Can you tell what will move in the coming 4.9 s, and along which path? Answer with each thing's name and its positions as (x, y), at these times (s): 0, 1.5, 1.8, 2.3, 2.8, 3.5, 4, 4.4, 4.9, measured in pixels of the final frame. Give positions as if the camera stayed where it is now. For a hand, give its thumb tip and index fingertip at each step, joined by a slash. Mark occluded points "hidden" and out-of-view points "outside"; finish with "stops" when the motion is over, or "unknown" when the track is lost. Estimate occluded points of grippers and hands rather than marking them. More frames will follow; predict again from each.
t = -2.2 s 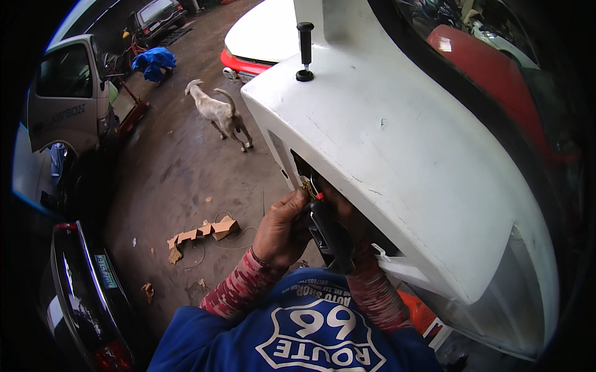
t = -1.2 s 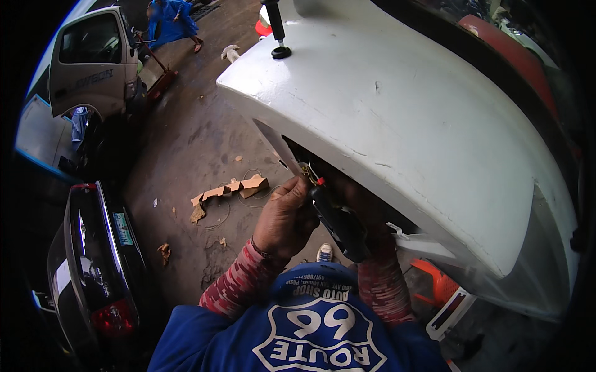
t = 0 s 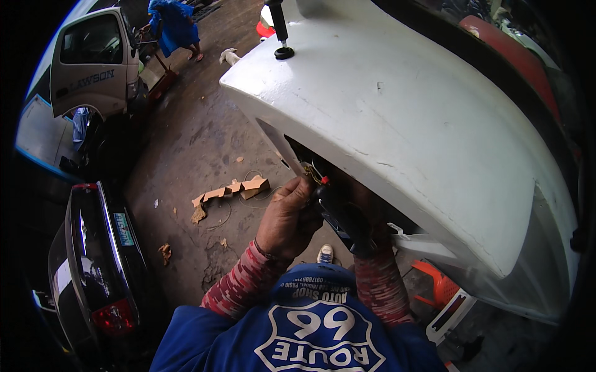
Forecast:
black door handle and latch assembly: (342, 218) (351, 204) (356, 200) (352, 205) (345, 216) (342, 219) (340, 221) stops
left hand: (305, 180)/(317, 182) (317, 165)/(315, 183) (318, 158)/(300, 154) (316, 167)/(308, 153) (310, 175)/(297, 164) (305, 180)/(293, 167) (305, 182)/(293, 169) stops
right hand: (324, 193)/(324, 163) (344, 169)/(330, 155) (340, 152)/(324, 153) (343, 154)/(322, 157) (336, 172)/(319, 163) (327, 183)/(315, 176) (332, 175)/(319, 171) (331, 178)/(321, 169) (329, 175)/(319, 161)

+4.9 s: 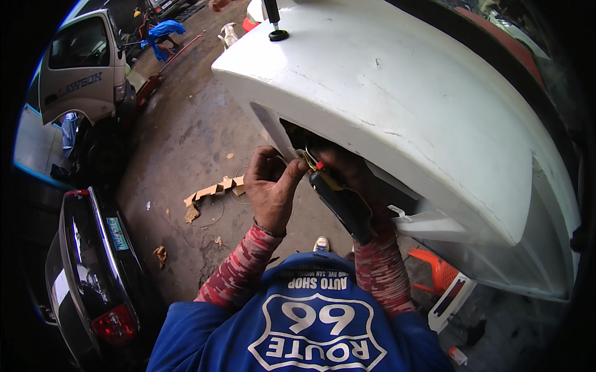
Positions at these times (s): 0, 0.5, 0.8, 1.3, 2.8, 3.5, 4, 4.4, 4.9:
black door handle and latch assembly: (342, 202) (337, 199) (336, 199) (334, 197) (392, 137) (397, 122) (414, 115) (400, 113) (399, 108)
left hand: (302, 162)/(287, 149) (302, 158)/(287, 149) (298, 161)/(288, 150) (302, 155)/(291, 148) (389, 106)/(400, 101) (404, 62)/(436, 16) (401, 48)/(446, 18) (380, 40)/(442, 15) (374, 36)/(433, 12)
right hand: (325, 151)/(314, 139) (326, 158)/(318, 146) (315, 149)/(307, 140) (356, 181)/(336, 172) (379, 151)/(385, 125) (404, 143)/(404, 132) (428, 134)/(426, 126) (410, 138)/(425, 125) (407, 136)/(423, 126)

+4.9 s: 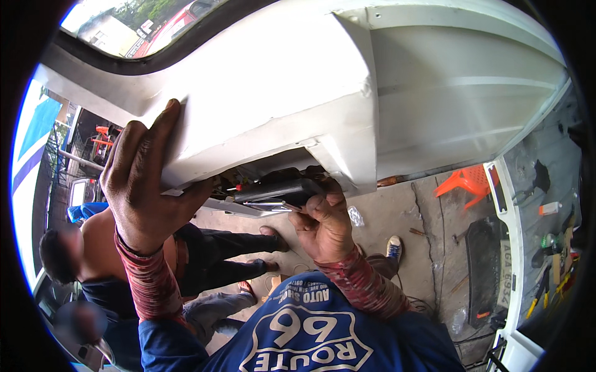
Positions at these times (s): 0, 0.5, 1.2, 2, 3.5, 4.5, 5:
black door handle and latch assembly: (277, 190) (278, 186) (286, 190) (290, 202) (288, 190) (294, 181) (305, 191)
left hand: (188, 176)/(176, 101) (232, 218)/(181, 150) (235, 212)/(270, 192) (292, 221)/(290, 179) (293, 207)/(288, 168) (304, 195)/(313, 165) (282, 189)/(298, 170)
right hand: (311, 202)/(314, 171) (313, 194)/(310, 173) (311, 209)/(309, 169) (334, 216)/(331, 192) (331, 197)/(339, 188) (331, 180)/(326, 168) (339, 183)/(320, 168)

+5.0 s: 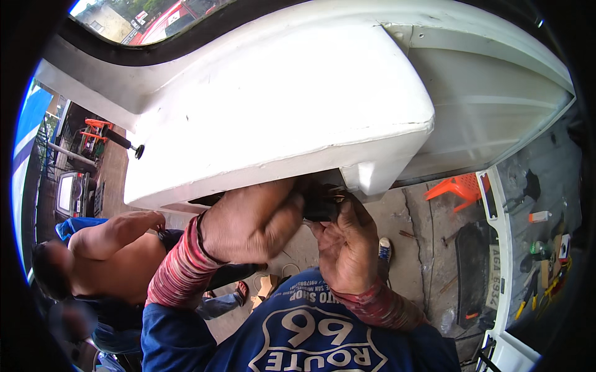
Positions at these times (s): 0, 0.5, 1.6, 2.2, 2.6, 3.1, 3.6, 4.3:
black door handle and latch assembly: (315, 205) (313, 212) (317, 222) (311, 220) (313, 218) (312, 220) (313, 219) (320, 222)
left hand: (291, 203)/(308, 183) (295, 187)/(310, 173) (329, 193)/(338, 172) (320, 208)/(337, 180) (320, 207)/(339, 180) (330, 196)/(341, 178) (325, 202)/(343, 181) (323, 198)/(338, 175)
right hand: (351, 198)/(329, 181) (358, 206)/(331, 185) (353, 213)/(333, 193) (353, 210)/(332, 194) (355, 207)/(333, 191) (356, 213)/(334, 195) (357, 206)/(334, 191) (356, 209)/(332, 190)

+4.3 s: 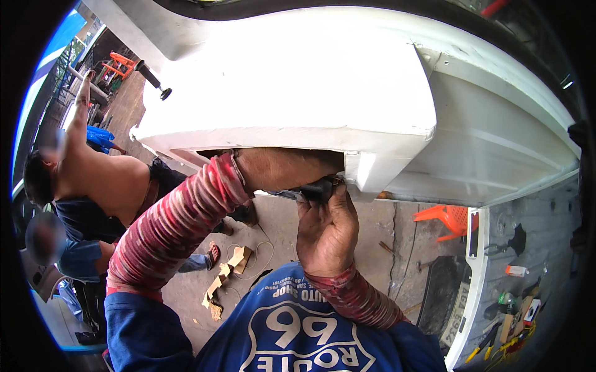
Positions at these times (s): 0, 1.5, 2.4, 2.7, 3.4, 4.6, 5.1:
black door handle and latch assembly: (310, 191) (298, 177) (291, 186) (293, 188) (303, 190) (323, 178) (250, 168)
left hand: (319, 171)/(339, 155) (304, 168)/(330, 163) (290, 170)/(316, 163) (296, 172)/(317, 161) (308, 173)/(313, 158) (318, 188)/(331, 159) (322, 187)/(329, 152)
right hand: (346, 187)/(329, 165) (338, 175)/(328, 162) (325, 192)/(317, 172) (327, 190)/(318, 170) (331, 189)/(319, 170) (328, 183)/(312, 154) (330, 165)/(297, 146)

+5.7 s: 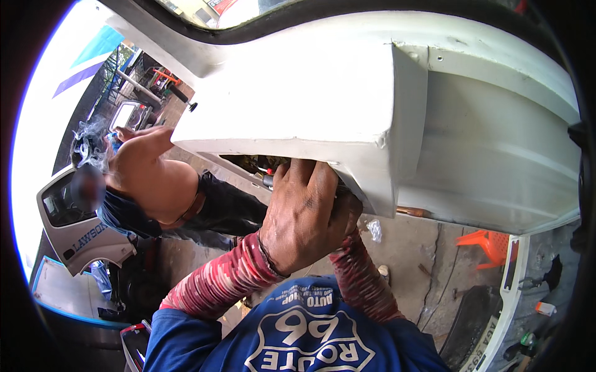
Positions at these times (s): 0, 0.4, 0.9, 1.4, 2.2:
black door handle and latch assembly: (269, 180) (268, 177) (273, 167) (324, 188) (301, 183)
left hand: (339, 198)/(337, 154) (335, 193)/(338, 145) (340, 182)/(341, 146) (313, 174)/(335, 161) (300, 169)/(330, 166)
right hand: (352, 183)/(323, 165) (354, 187)/(326, 161) (346, 192)/(340, 166) (355, 194)/(345, 172) (335, 195)/(338, 180)

